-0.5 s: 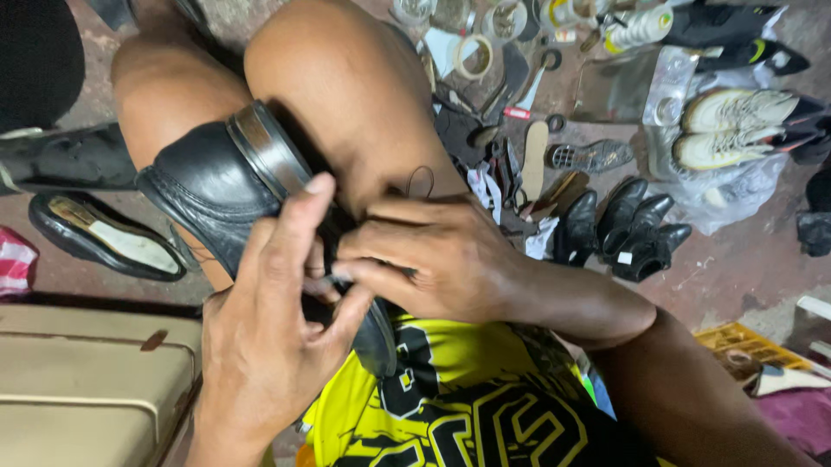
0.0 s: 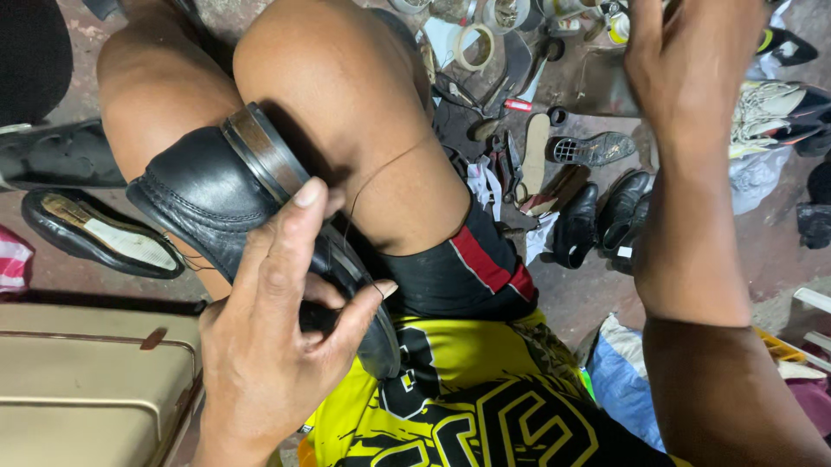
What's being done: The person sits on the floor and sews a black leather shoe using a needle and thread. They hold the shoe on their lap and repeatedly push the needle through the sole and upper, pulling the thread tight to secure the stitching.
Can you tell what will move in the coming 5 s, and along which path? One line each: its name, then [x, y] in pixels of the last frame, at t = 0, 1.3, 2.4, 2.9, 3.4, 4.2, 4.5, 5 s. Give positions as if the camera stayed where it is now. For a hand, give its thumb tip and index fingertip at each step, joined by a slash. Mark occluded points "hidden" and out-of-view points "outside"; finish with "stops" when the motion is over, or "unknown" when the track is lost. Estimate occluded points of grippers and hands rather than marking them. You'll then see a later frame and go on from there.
black leather shoe: [240, 214] [276, 233] [282, 225] [274, 228] [268, 237] [263, 240] [270, 239] [224, 252]
stitching awl needle: hidden [389, 236] [391, 222] [382, 222] [356, 222] [405, 169] [424, 130] [488, 158]
black sewing thread: [383, 169] [374, 216] [202, 263] [366, 204] [430, 168] [431, 107] [371, 197] [384, 156]
left hand: [384, 294]/[297, 181] [97, 284]/[98, 344] [116, 292]/[88, 350] [234, 271]/[231, 259] [239, 266]/[229, 290] [298, 290]/[277, 278] [253, 263]/[264, 249] [181, 290]/[189, 252]
right hand: [617, 17]/[618, 17] [335, 292]/[347, 178] [329, 275]/[335, 164] [333, 286]/[331, 162] [373, 288]/[357, 198] [381, 176]/[402, 202] [397, 127]/[414, 163] [501, 122]/[464, 116]

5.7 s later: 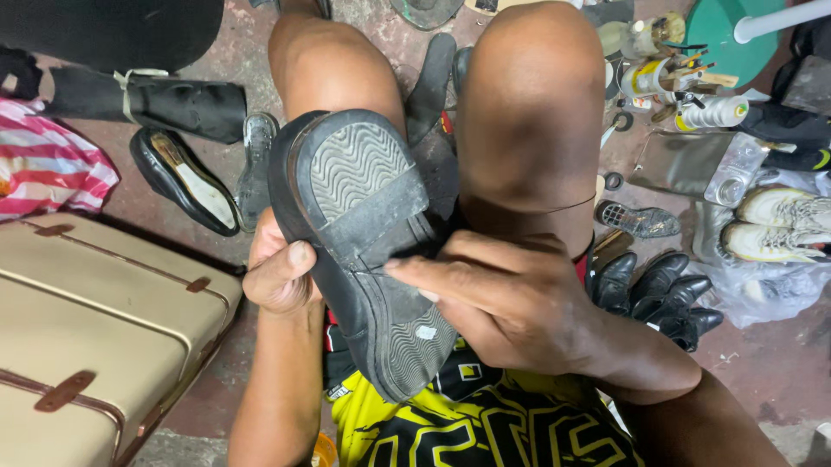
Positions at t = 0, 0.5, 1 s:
black leather shoe: [364, 246] [371, 236] [402, 221]
stitching awl needle: [379, 270] [401, 237] [511, 205]
left hand: [299, 251]/[332, 219] [338, 238]/[352, 211] [348, 234]/[382, 198]
right hand: [444, 288]/[404, 264] [458, 261]/[420, 232] [494, 211]/[479, 199]

